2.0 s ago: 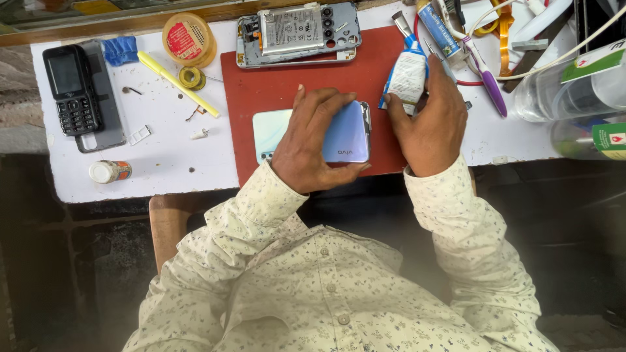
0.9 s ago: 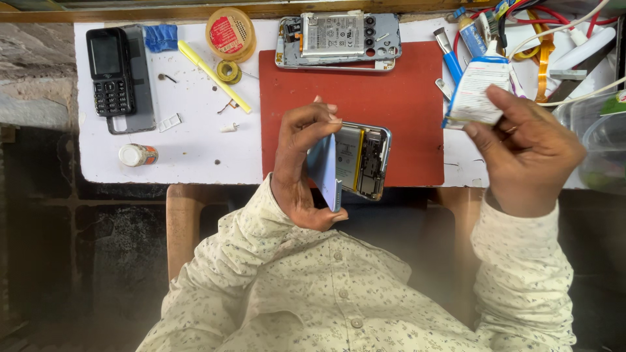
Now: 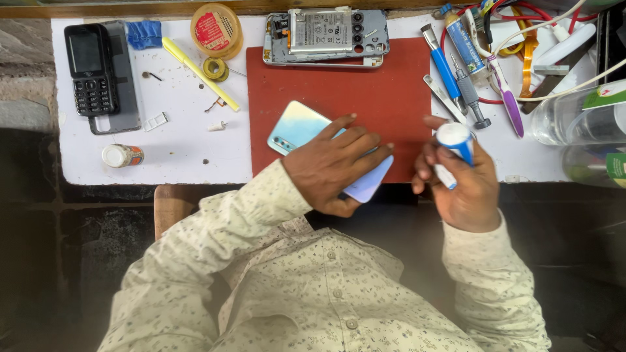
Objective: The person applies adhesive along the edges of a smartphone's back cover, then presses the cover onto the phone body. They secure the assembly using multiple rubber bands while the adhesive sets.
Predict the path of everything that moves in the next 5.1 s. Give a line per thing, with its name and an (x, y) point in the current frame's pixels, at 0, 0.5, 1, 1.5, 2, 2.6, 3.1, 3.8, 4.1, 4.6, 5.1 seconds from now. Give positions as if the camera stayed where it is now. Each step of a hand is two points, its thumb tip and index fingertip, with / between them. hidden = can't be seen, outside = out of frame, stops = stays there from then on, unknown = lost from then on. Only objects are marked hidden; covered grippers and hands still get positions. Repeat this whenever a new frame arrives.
light blue smartphone with loose back cover: (330, 151) (299, 148) (311, 142) (306, 139) (298, 140) (292, 138) (293, 138) (299, 76) (300, 65) (304, 56) (303, 60)
blue and white glue tube: (453, 150) (419, 143) (416, 144) (404, 142) (410, 119) (368, 129) (361, 123) (419, 98) (399, 74) (382, 55) (375, 54)
left hand: (350, 201)/(386, 147) (310, 209)/(311, 150) (311, 207)/(312, 142) (305, 201)/(303, 138) (294, 197)/(296, 134) (273, 182)/(284, 128) (278, 180)/(288, 127) (278, 57)/(298, 74) (285, 47)/(276, 29) (283, 36)/(303, 25) (283, 46)/(302, 30)
right hand: (442, 153)/(431, 122) (450, 140)/(415, 125) (433, 165)/(419, 134) (406, 164)/(405, 130) (413, 127)/(420, 111) (371, 139)/(377, 116) (365, 130)/(368, 112) (414, 109)/(439, 89) (393, 88)/(421, 69) (378, 68)/(399, 51) (371, 66)/(391, 47)

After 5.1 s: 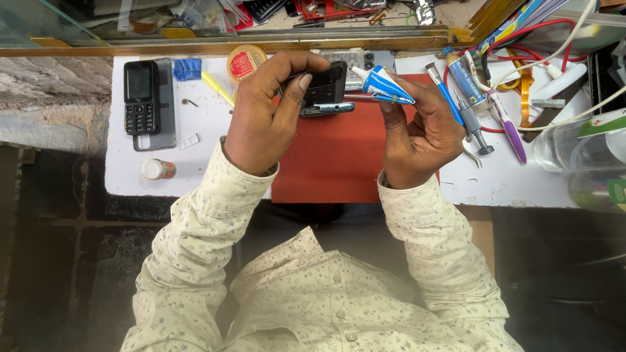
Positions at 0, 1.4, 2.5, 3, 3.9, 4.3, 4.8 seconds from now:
light blue smartphone with loose back cover: (321, 89) (317, 88) (312, 87) (306, 85) (292, 82) (288, 81) (283, 78)
blue and white glue tube: (384, 85) (378, 84) (370, 91) (363, 92) (348, 93) (345, 94) (342, 95)
left hand: (305, 77)/(321, 65) (306, 75)/(318, 64) (298, 77)/(309, 62) (291, 74)/(302, 59) (272, 70)/(281, 51) (265, 69)/(274, 50) (261, 67)/(268, 46)
right hand: (381, 95)/(398, 79) (376, 94)/(394, 80) (369, 100)/(384, 85) (364, 101)/(376, 86) (353, 103)/(361, 86) (355, 105)/(358, 88) (349, 105)/(353, 90)

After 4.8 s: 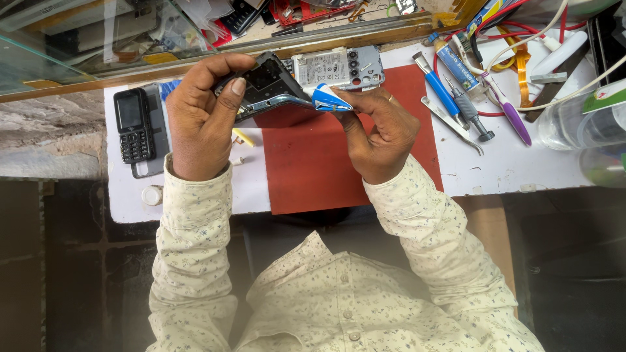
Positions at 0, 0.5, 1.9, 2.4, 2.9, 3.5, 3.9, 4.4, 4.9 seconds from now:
light blue smartphone with loose back cover: (266, 90) (260, 89) (249, 91) (248, 96) (251, 103) stops
blue and white glue tube: (329, 98) (327, 99) (324, 103) (325, 108) (328, 111) (326, 111) stops
left hand: (243, 82)/(246, 60) (237, 80)/(239, 60) (221, 84)/(220, 64) (217, 93)/(212, 74) (221, 102)/(215, 81) (224, 101)/(219, 82) stops
right hand: (338, 107)/(339, 92) (337, 108)/(338, 93) (337, 113)/(334, 96) (340, 115)/(336, 100) (341, 119)/(338, 103) (341, 120)/(337, 103) (338, 118)/(334, 102) (340, 117)/(333, 103) (335, 119)/(333, 103)

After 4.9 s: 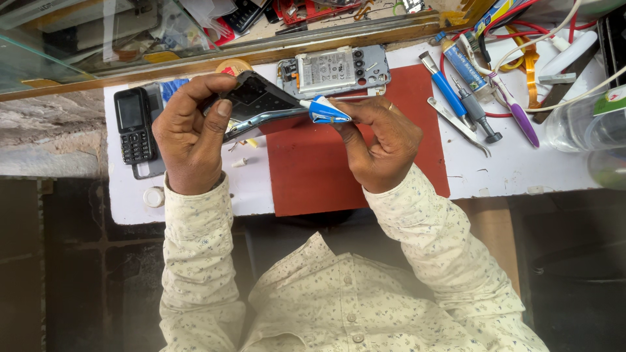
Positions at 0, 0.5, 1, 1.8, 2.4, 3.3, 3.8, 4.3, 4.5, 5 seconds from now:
light blue smartphone with loose back cover: (257, 102) (260, 102) (264, 103) (271, 102) (275, 101) (281, 100) (294, 89) (301, 89) (303, 88) (310, 83)
blue and white glue tube: (327, 110) (329, 109) (329, 108) (331, 104) (332, 102) (334, 94) (352, 83) (355, 70) (360, 71) (347, 70)
left hand: (230, 102)/(225, 82) (234, 101)/(229, 81) (238, 102)/(236, 81) (248, 102)/(249, 81) (255, 99)/(258, 78) (257, 98)/(265, 76) (268, 83)/(284, 62) (279, 83)/(296, 63) (280, 83)/(297, 63) (289, 73)/(280, 43)
right hand: (340, 120)/(339, 104) (342, 117)/(341, 102) (338, 115)/(339, 100) (337, 113)/(344, 98) (337, 110)/(346, 96) (339, 104)/(351, 90) (353, 93)/(370, 80) (356, 83)/(372, 71) (360, 83)/(374, 72) (350, 80)/(361, 65)

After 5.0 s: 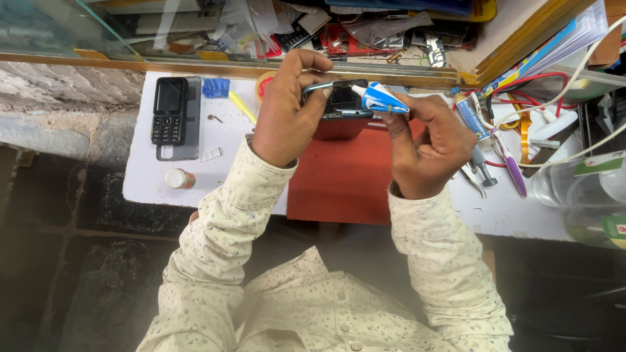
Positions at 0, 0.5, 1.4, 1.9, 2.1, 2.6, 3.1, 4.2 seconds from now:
blue and white glue tube: (381, 98) (376, 91) (378, 89) (391, 88) (386, 91) (394, 89) stops
right hand: (383, 107)/(395, 96) (383, 99)/(390, 83) (383, 97)/(391, 84) (392, 95)/(403, 82) (391, 97)/(400, 84) (394, 95)/(404, 88) (394, 96)/(404, 84) (393, 96)/(409, 86)

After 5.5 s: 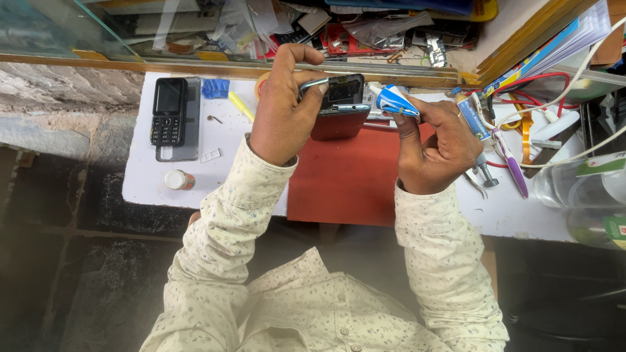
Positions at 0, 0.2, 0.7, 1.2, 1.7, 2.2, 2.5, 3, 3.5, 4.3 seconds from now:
light blue smartphone with loose back cover: (337, 102) (337, 102) (335, 102) (332, 103) (324, 106) (318, 107) (317, 107) (314, 106) (314, 106) (312, 116)
blue and white glue tube: (395, 101) (394, 99) (393, 101) (390, 103) (384, 114) (369, 114) (368, 117) (364, 118) (363, 116) (372, 131)
left hand: (320, 88)/(318, 61) (319, 89)/(323, 76) (318, 88)/(325, 83) (316, 87)/(312, 63) (309, 93)/(303, 64) (296, 97)/(289, 68) (294, 95)/(287, 68) (291, 92)/(280, 65) (290, 91)/(280, 65) (287, 110)/(275, 82)
right hand: (391, 108)/(407, 98) (391, 107)/(407, 97) (392, 110)/(405, 100) (392, 112)/(405, 104) (385, 122)/(398, 110) (373, 121)/(383, 108) (373, 126)/(383, 110) (367, 127)/(376, 113) (367, 124)/(375, 108) (374, 139)/(384, 126)

